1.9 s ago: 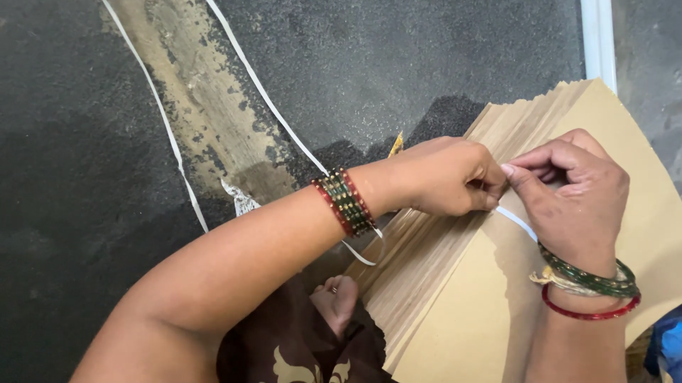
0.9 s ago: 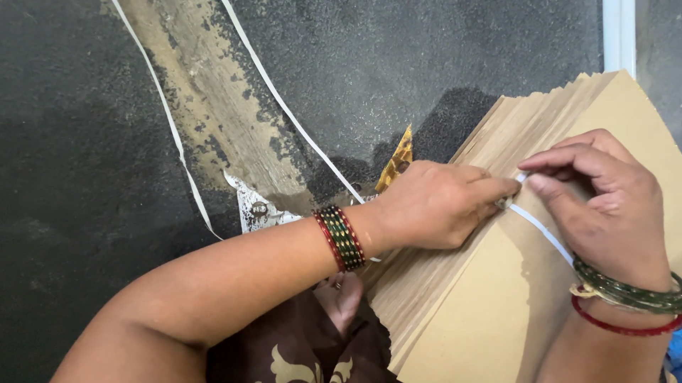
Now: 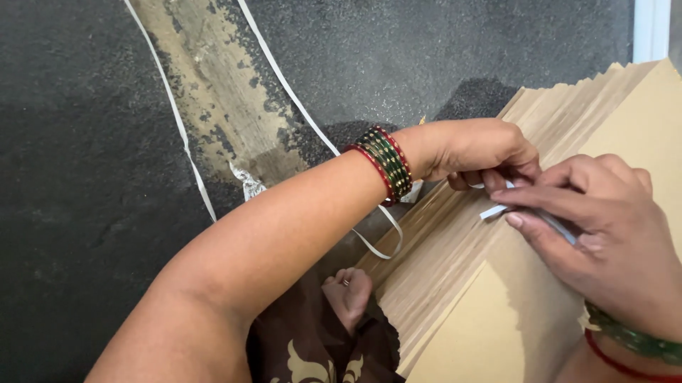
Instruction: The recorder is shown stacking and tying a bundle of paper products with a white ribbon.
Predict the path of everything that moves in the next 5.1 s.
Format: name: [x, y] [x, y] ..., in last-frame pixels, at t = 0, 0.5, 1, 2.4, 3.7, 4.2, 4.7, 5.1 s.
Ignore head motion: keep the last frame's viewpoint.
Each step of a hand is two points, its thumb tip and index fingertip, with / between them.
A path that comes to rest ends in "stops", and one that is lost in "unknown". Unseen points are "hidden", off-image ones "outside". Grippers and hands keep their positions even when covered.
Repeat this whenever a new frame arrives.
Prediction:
white ribbon: [514, 200] [508, 196] [542, 217] [513, 223] [521, 215] [525, 216] [535, 218] [521, 217]
left hand: [528, 171]/[524, 196] [509, 178]/[509, 186] [525, 202]/[517, 188] [497, 216]/[500, 203] [489, 214]/[517, 200] [506, 209]/[531, 190] [496, 231]/[519, 216] [511, 221]/[508, 211]
right hand: [511, 223]/[505, 198] [517, 217]/[515, 215] [543, 186]/[535, 184] [535, 253]/[540, 243] [541, 192]/[554, 189] [542, 193]/[549, 184] [532, 198]/[540, 185] [538, 190]/[546, 170]

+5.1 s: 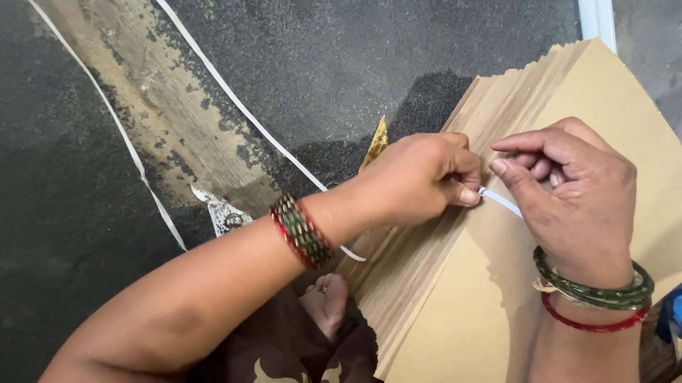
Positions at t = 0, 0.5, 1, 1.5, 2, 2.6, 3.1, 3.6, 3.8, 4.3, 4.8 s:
white ribbon: [485, 193] [474, 181] [485, 182] [493, 187] [482, 192] [492, 186] [493, 194] [507, 188] [505, 187] [503, 187] [513, 193]
left hand: [476, 198]/[472, 188] [477, 165]/[474, 183] [476, 162]/[481, 177] [480, 170]/[478, 179] [466, 174]/[466, 174] [465, 183]/[464, 172] [453, 184]/[466, 183] [462, 176]/[475, 155] [466, 175]/[466, 170] [476, 180]/[475, 182] [503, 176]/[473, 171]
right hand: [497, 164]/[501, 143] [449, 218]/[490, 197] [472, 195]/[486, 193] [479, 200]/[492, 199] [468, 211]/[482, 206] [482, 206]/[490, 214] [483, 225]/[495, 222] [491, 230]/[503, 231] [491, 227]/[502, 229] [478, 225]/[488, 227] [490, 228]/[501, 234]

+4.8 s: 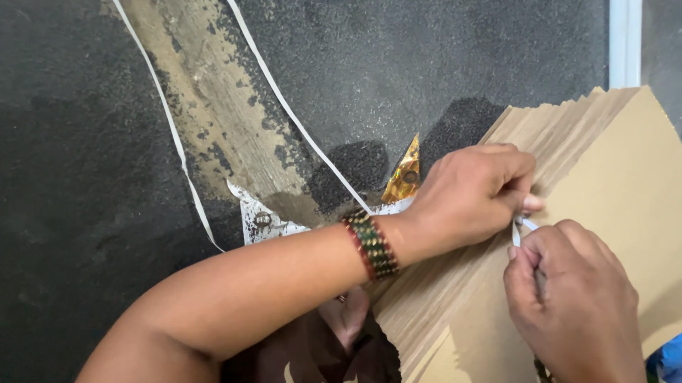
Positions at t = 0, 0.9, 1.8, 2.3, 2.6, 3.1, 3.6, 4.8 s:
white ribbon: [520, 220] [525, 207] [541, 204] [524, 205] [537, 200] [538, 207] stops
white ribbon: [364, 207] [364, 207] [364, 207] [364, 207] [364, 207] [364, 207] [364, 207] outside
left hand: [543, 204]/[513, 195] [550, 192]/[510, 196] [566, 172]/[535, 176] [543, 170]/[527, 171] [550, 170]/[514, 175] [154, 252]/[90, 188] [146, 258]/[90, 196] outside
right hand: [519, 253]/[530, 259] [541, 253]/[534, 239] [531, 218]/[539, 223] [511, 227]/[511, 225] [547, 219]/[543, 216] [646, 238]/[597, 224] [464, 210]/[467, 192] outside

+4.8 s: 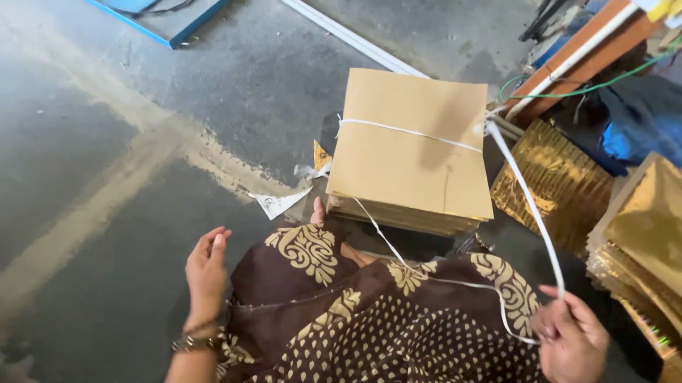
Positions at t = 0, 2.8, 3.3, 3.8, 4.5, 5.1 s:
white ribbon: [538, 342] [467, 303] [356, 325] [422, 382] [464, 367] [473, 303]
left hand: [222, 236]/[228, 230] [220, 151]/[225, 162] [160, 145]/[172, 143] [379, 199]/[377, 200] [493, 293]/[492, 282] [447, 244]/[452, 242]

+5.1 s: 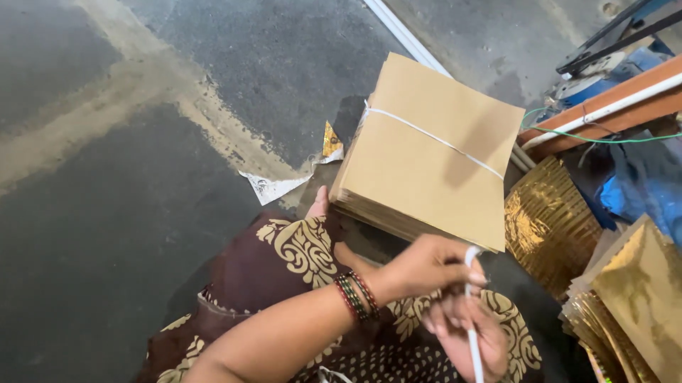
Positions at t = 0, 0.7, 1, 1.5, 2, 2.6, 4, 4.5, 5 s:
white ribbon: [473, 340] [421, 280] [416, 278] [457, 261] [465, 328] [442, 308] [437, 338] [434, 353] outside
left hand: [476, 283]/[481, 281] [417, 190]/[411, 207] [421, 215]/[415, 223] [417, 196]/[414, 197] [405, 191]/[400, 190] [413, 194]/[409, 192] [427, 215]/[426, 209] [415, 208]/[412, 205] [403, 198]/[402, 202]
right hand: [482, 298]/[473, 323] [474, 188]/[471, 185] [457, 153]/[460, 129] [460, 159]/[456, 157] [411, 231]/[407, 239] [425, 219]/[403, 226] [433, 226]/[432, 231] [415, 232]/[413, 240] [411, 241]/[411, 250]

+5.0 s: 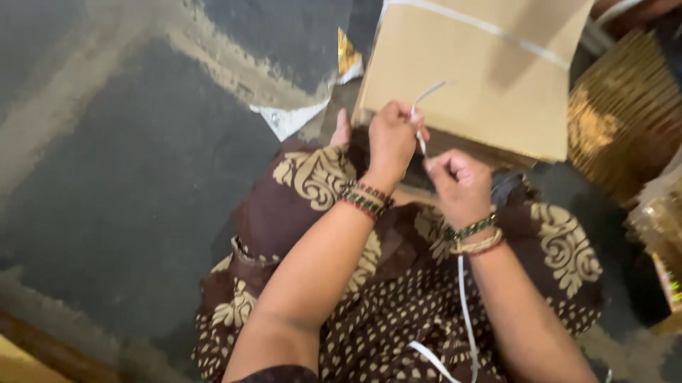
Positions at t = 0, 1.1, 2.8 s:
white ribbon: [465, 303] [469, 324] [462, 331]
left hand: [419, 113]/[418, 117] [354, 69]/[360, 83] unknown
right hand: [429, 162]/[430, 172] [406, 221]/[408, 225] [396, 204]/[399, 204]

